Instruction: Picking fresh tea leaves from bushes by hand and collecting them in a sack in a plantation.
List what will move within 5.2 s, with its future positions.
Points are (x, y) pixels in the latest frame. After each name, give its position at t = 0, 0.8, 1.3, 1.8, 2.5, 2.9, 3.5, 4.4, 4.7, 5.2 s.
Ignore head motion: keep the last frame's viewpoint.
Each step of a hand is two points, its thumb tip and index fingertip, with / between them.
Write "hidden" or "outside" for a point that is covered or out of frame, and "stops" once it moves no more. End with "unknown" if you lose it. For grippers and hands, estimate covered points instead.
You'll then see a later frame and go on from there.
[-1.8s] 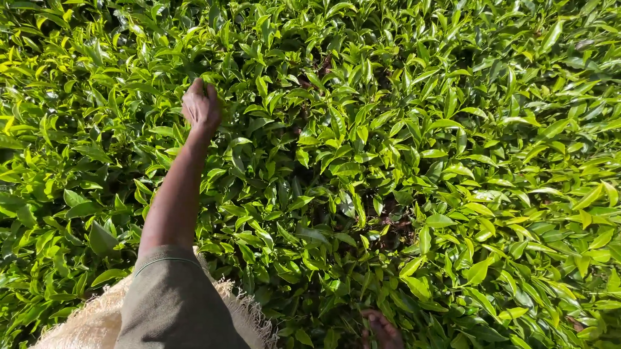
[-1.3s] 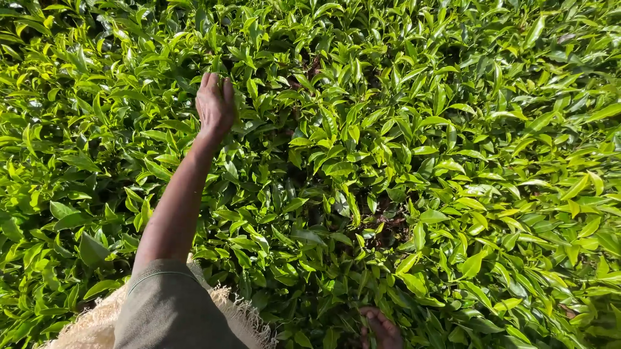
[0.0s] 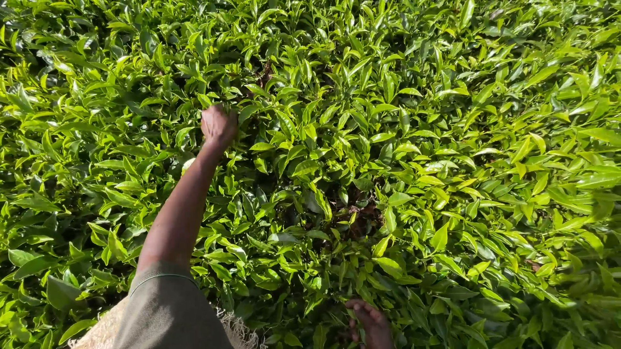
bunch of plucked tea leaves: (232, 121) (246, 119) (274, 142) (296, 149) (298, 153) (310, 131) (338, 136) (286, 221) (280, 220) (309, 195)
bunch of plucked tea leaves: (357, 325) (356, 328) (361, 332) (360, 330) (359, 332) (358, 328) (359, 332) (353, 230) (344, 208) (377, 193)
left hand: (228, 118)/(229, 121) (235, 77)/(245, 82) (298, 118)/(289, 126) (311, 119)/(302, 131) (296, 118)/(298, 133) (311, 100)/(310, 94) (348, 93)/(349, 96) (284, 188)/(295, 187) (285, 190)/(292, 186) (299, 170)/(302, 166)
right hand: (355, 306)/(348, 307) (356, 309)/(349, 307) (358, 312)/(351, 311) (359, 308)/(349, 309) (357, 311)/(349, 311) (357, 310)/(348, 310) (358, 310)/(349, 310) (360, 194)/(347, 197) (360, 162)/(352, 164) (369, 176)/(368, 178)

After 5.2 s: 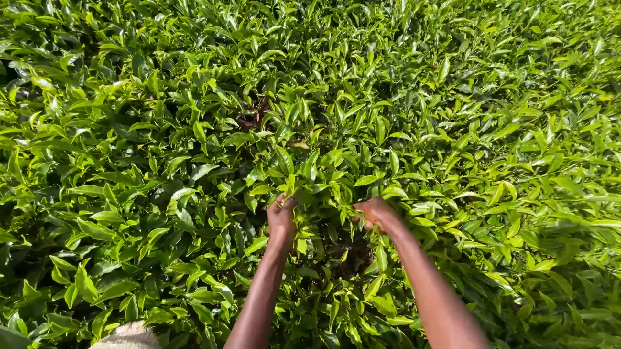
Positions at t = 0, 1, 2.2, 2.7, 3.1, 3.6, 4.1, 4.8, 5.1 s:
bunch of plucked tea leaves: (300, 225) (298, 231) (288, 217) (252, 205) (280, 217) (317, 218) (273, 191) (302, 259) (311, 262)
bunch of plucked tea leaves: (367, 225) (342, 214) (319, 236) (313, 234) (326, 243) (356, 266) (361, 248) (367, 228) (387, 276)
left hand: (291, 199)/(294, 194) (318, 205)/(312, 207) (266, 185)/(276, 192) (249, 174)/(252, 177) (295, 190)/(293, 183) (330, 188)/(338, 187) (290, 174)/(288, 174) (315, 239)/(304, 226) (313, 232)/(316, 247)
right hand: (359, 208)/(358, 209) (344, 195)/(349, 202) (321, 219)/(314, 205) (316, 219)/(313, 209) (330, 214)/(324, 217) (345, 206)/(337, 206) (382, 190)/(373, 199) (372, 192)/(369, 204) (391, 246)/(388, 247)

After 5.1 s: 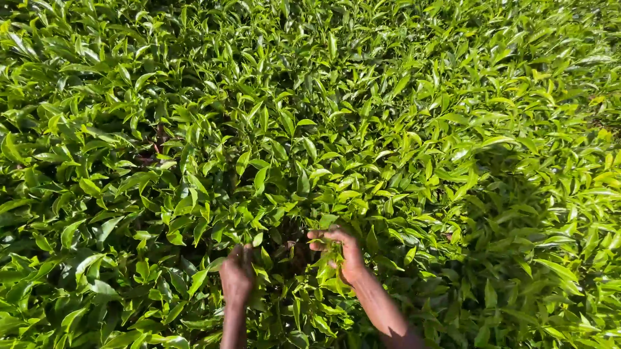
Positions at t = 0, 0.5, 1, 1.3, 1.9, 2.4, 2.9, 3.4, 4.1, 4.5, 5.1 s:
bunch of plucked tea leaves: (258, 277) (281, 291) (272, 290) (283, 294) (278, 289) (274, 285) (266, 282) (267, 246) (250, 169) (262, 159) (238, 183)
bunch of plucked tea leaves: (332, 262) (323, 215) (363, 216) (361, 228) (364, 179) (354, 181) (329, 183) (304, 174) (314, 151) (310, 145) (301, 167)
left hand: (250, 247)/(259, 260) (288, 253)/(292, 245) (278, 253)/(270, 248) (292, 254)/(295, 251) (283, 253)/(292, 254) (278, 251)/(284, 253) (270, 249)/(265, 246) (275, 213)/(283, 216) (251, 134)/(256, 135) (265, 140)/(264, 146) (233, 155)/(238, 154)
right hand: (327, 233)/(324, 234) (336, 190)/(322, 198) (375, 192)/(372, 182) (352, 209)/(351, 209) (362, 154)/(371, 143) (340, 151)/(346, 153) (327, 173)/(326, 167) (303, 171)/(303, 163) (289, 141)/(302, 141) (306, 126)/(312, 124) (297, 160)/(290, 154)

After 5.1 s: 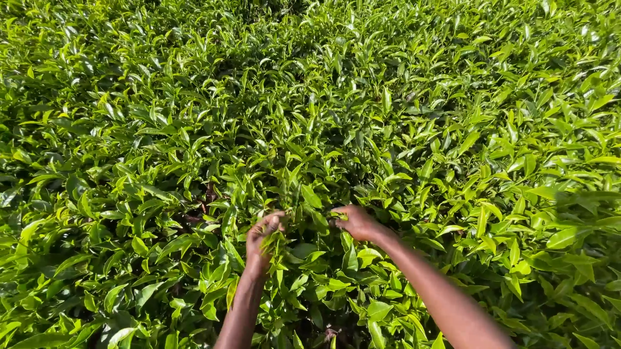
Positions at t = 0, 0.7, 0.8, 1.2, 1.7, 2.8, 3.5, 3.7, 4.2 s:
bunch of plucked tea leaves: (276, 246) (286, 204) (295, 202) (303, 250) (266, 268) (247, 232) (320, 303) (353, 304) (340, 346)
bunch of plucked tea leaves: (345, 232) (367, 243) (372, 250) (370, 218) (318, 212) outside (402, 310) (409, 334) (437, 327)
left hand: (273, 217)/(278, 214) (284, 182)/(295, 193) (285, 174)/(295, 187) (296, 219)/(309, 223) (258, 235)/(263, 235) (267, 207)/(265, 212) (334, 261)/(326, 262) (377, 283)/(366, 254) (372, 297)/(377, 311)
right hand: (341, 224)/(334, 216) (354, 206)/(357, 197) (364, 215)/(368, 211) (376, 191)/(372, 195) (307, 191)/(304, 175) (371, 339)/outside (412, 286)/(413, 276) (413, 294)/(406, 297) (438, 303)/(443, 290)

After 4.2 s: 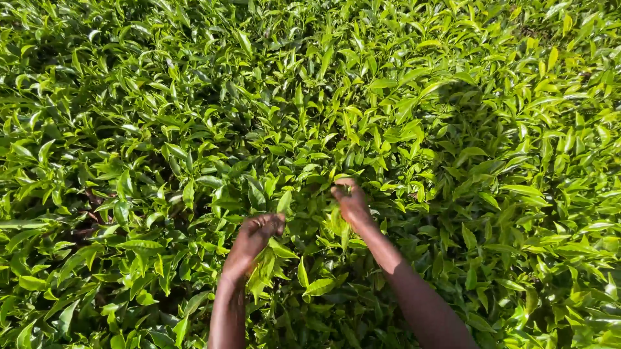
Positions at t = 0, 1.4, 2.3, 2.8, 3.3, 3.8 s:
bunch of plucked tea leaves: (265, 264) (282, 292) (286, 293) (285, 292) (287, 288) (289, 285)
bunch of plucked tea leaves: (340, 218) (322, 180) (347, 180) (335, 192) (374, 259) (350, 171)
left hand: (276, 217)/(286, 226) (283, 263)/(283, 262) (284, 273)/(288, 269) (286, 270)/(289, 267) unknown
right hand: (334, 200)/(336, 190) (324, 164)/(329, 157) (360, 159)/(355, 145) (335, 176)/(343, 157) (358, 234)/(351, 231) (347, 145)/(340, 154)

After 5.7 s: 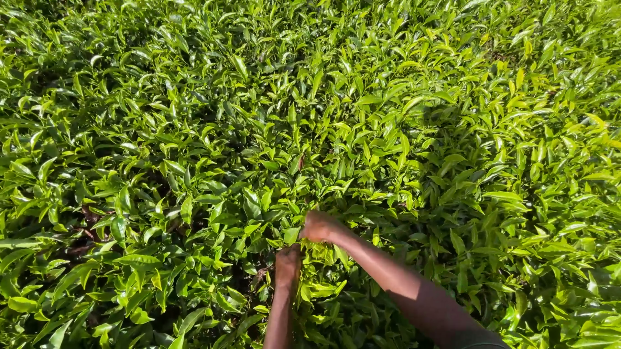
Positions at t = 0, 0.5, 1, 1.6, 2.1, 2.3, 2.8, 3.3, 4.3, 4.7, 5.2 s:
bunch of plucked tea leaves: (304, 276) (306, 276) (290, 281) (312, 293) (275, 281) (270, 276) (325, 337) outside outside outside outside
bunch of plucked tea leaves: (318, 249) (375, 230) (358, 279) (356, 253) (352, 287) outside outside outside outside outside outside
left hand: (295, 246)/(303, 253) (299, 241)/(306, 248) (280, 256)/(272, 245) (306, 268)/(314, 260) (259, 246)/(254, 237) (256, 238)/(253, 234) (314, 293)/(323, 308) (418, 332)/(415, 345) outside outside outside
right hand: (299, 227)/(305, 228) (361, 205)/(358, 208) (340, 262)/(335, 253) (352, 230)/(350, 218) (350, 253)/(349, 255) (405, 306)/(402, 332) outside outside outside outside outside

